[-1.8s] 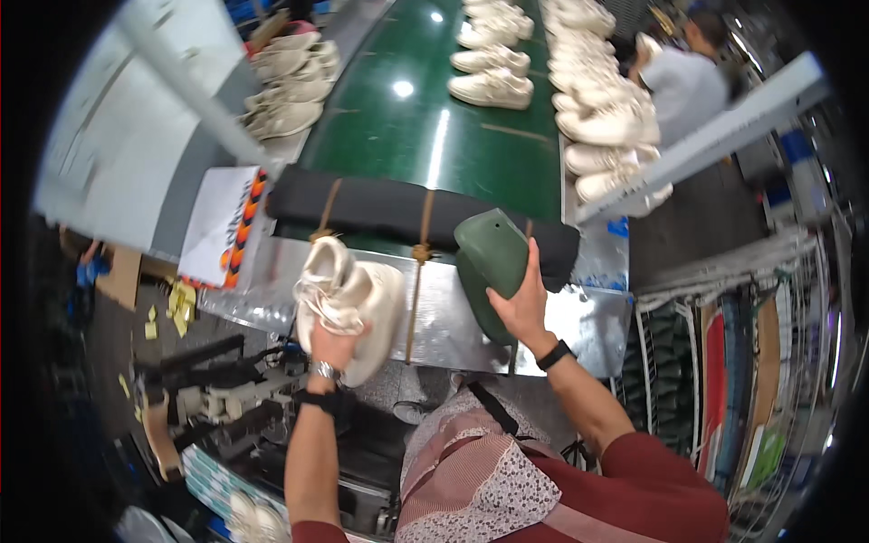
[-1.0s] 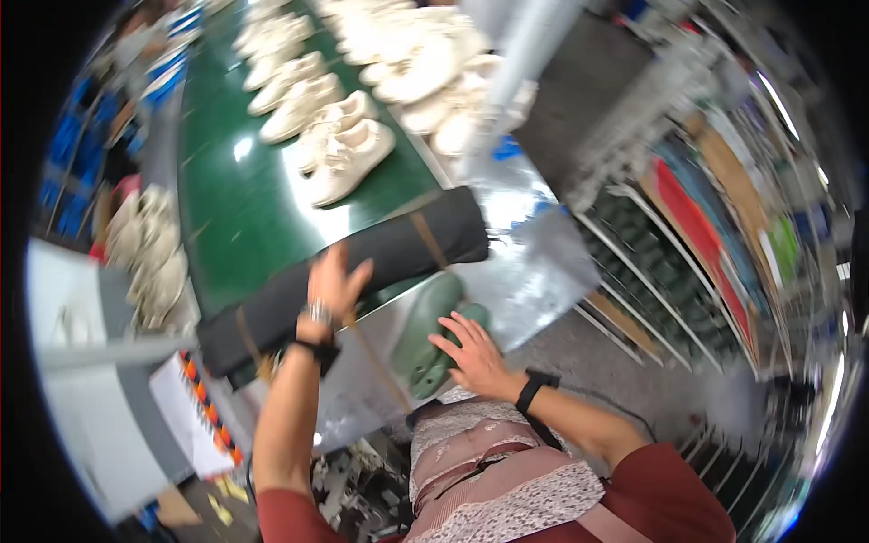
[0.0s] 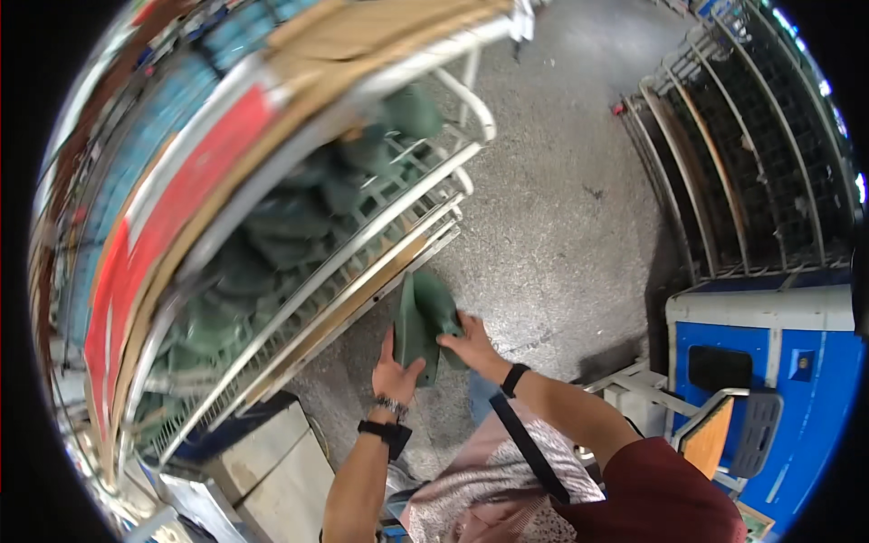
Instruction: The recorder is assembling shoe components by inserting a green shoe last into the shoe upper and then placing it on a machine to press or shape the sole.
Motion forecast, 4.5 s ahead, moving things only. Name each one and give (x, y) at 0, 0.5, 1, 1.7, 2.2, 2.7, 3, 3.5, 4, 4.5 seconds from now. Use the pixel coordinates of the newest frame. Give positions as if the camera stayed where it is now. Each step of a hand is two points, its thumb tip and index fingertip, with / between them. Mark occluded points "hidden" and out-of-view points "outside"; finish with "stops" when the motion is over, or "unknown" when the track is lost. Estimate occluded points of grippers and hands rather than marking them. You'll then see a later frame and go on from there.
left hand: (422, 363)/(390, 330) (450, 364)/(427, 340) outside outside outside outside outside outside outside outside
right hand: (439, 340)/(457, 314) (430, 338)/(432, 318) (384, 534)/(371, 528) outside outside outside outside outside unknown

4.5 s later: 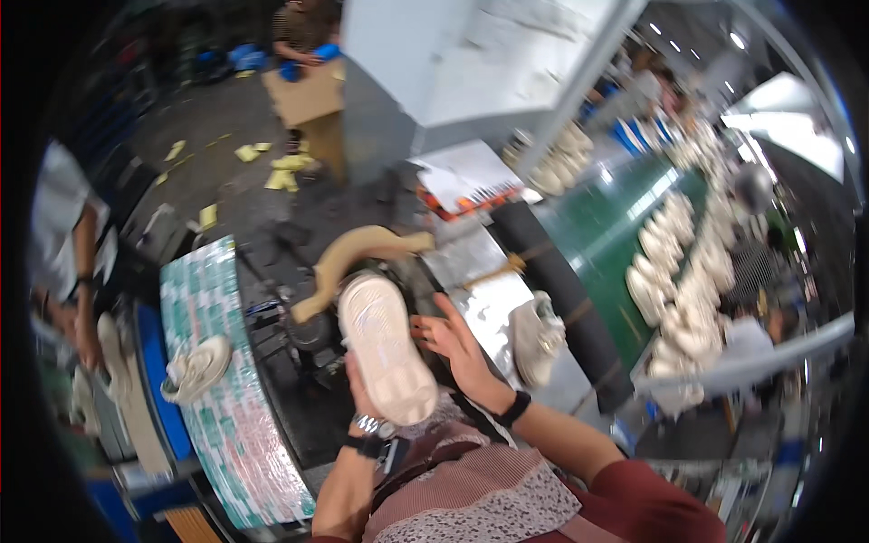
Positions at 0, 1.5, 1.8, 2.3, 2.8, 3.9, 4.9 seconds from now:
white sneaker: (387, 346) (504, 285) (504, 285) (504, 285) (504, 285) (504, 285) (665, 284)
white sneaker: (536, 339) (537, 343) (409, 303) (382, 306) (389, 303) (451, 276) (632, 300)
green shoe last: (587, 377) (587, 377) (587, 377) (587, 377) (587, 377) (587, 377) (589, 411)
green shoe last: hidden (515, 313) hidden hidden hidden (528, 336) (582, 389)
left hand: (346, 355)/(386, 336) (522, 350)/(522, 340) (375, 302)/(403, 291) (360, 328)/(384, 314) (347, 307)/(369, 288) (444, 290)/(434, 265) (645, 284)/(657, 268)
right hand: (434, 328)/(439, 299) (540, 347)/(554, 319) (396, 291)/(422, 228) (370, 317)/(373, 249) (370, 314)/(385, 252) (509, 370)/(529, 343) (545, 412)/(548, 399)

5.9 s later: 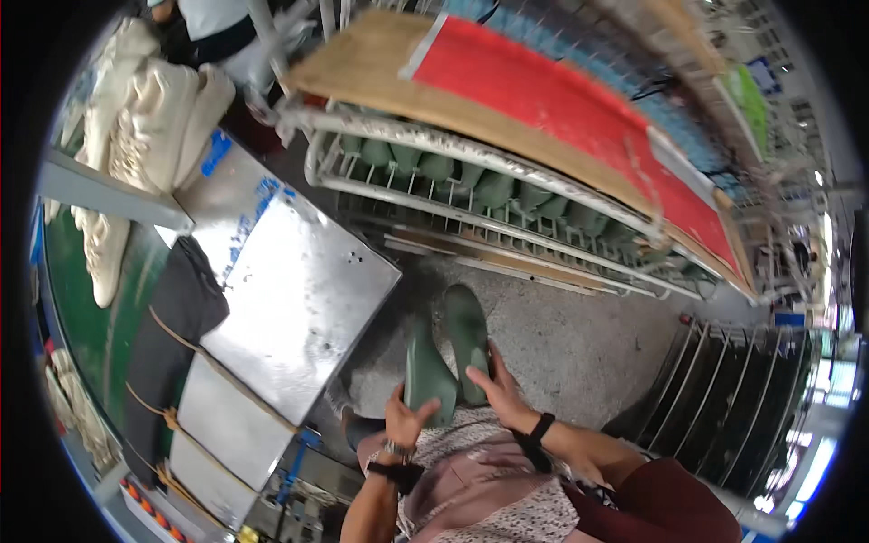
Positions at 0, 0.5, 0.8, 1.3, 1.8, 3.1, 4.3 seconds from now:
green shoe last: (467, 339) (437, 237) hidden hidden hidden hidden hidden
green shoe last: (428, 373) (398, 240) hidden hidden hidden hidden hidden
white sneaker: outside outside outside outside outside outside (229, 495)
left hand: (439, 404)/(417, 383) (415, 247)/(382, 233) (401, 225)/(374, 225) (432, 199)/(411, 207) (430, 496)/(417, 500) outside outside
right hand: (470, 367)/(485, 341) (429, 250)/(453, 218) (432, 226)/(439, 206) (438, 219)/(444, 202) (426, 397)/(405, 382) outside outside

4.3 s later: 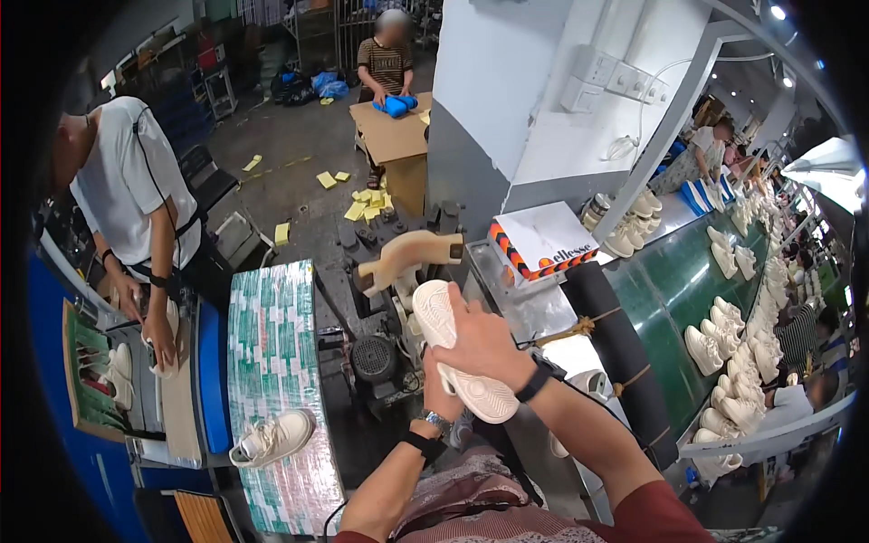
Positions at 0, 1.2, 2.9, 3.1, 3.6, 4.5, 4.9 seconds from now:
white sneaker: (462, 350) (442, 410) (580, 354) stops
white sneaker: (581, 405) (581, 405) (497, 350) (473, 345) (481, 380) (461, 350) (473, 353)
left hand: (474, 377)/(437, 339) (392, 382)/(425, 376) (459, 347)/(488, 341) (454, 351)/(482, 337) (435, 370)/(460, 367) (431, 377)/(455, 368) (439, 379)/(464, 370)
right hand: (440, 352)/(460, 283) (493, 404)/(506, 369) (486, 351)/(519, 295) (449, 348)/(479, 281) (474, 366)/(495, 332) (440, 351)/(465, 287) (438, 362)/(462, 297)

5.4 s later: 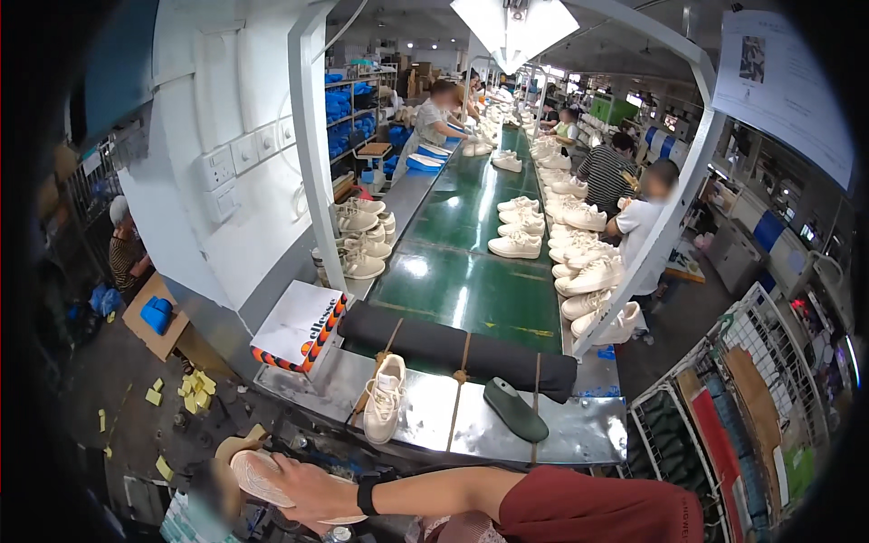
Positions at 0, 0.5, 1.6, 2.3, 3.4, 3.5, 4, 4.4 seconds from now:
white sneaker: (384, 398) (384, 398) (468, 305) (539, 294) hidden hidden hidden hidden
white sneaker: (288, 486) outside (477, 334) (525, 311) hidden hidden hidden hidden
green shoe last: (516, 409) (516, 409) (516, 433) (526, 463) (611, 512) (611, 512) outside (624, 521)
green shoe last: hidden (283, 505) (500, 414) (511, 440) (615, 476) (616, 477) hidden hidden
left hand: (310, 492)/(322, 464) outside (454, 347)/(444, 322) (498, 452)/(494, 442) (620, 481)/(616, 472) (620, 484)/(616, 475) (624, 517)/(627, 513) (595, 520)/(606, 508)
right hand: (290, 505)/(254, 452) (282, 484)/(279, 493) (478, 438)/(477, 408) (507, 465)/(528, 474) (615, 500)/(621, 505) (614, 502)/(622, 507) outside (614, 516)/(635, 513)

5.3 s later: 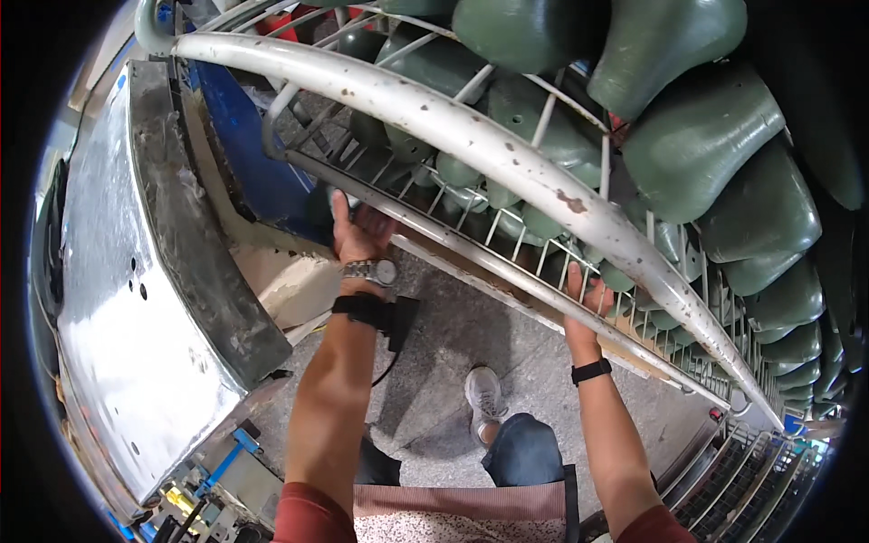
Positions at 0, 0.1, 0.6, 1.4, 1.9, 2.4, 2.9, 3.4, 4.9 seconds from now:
left hand: (330, 194)/(359, 196) (330, 184)/(350, 183) (425, 199)/(414, 189) (397, 170)/(371, 156) (365, 179)/(394, 169) (421, 441)/(419, 429) outside outside unknown
right hand: (562, 280)/(580, 280) (567, 276)/(581, 277) (562, 274)/(587, 263) (566, 264)/(591, 260) (567, 282)/(591, 266) (525, 339)/(541, 296) outside outside unknown

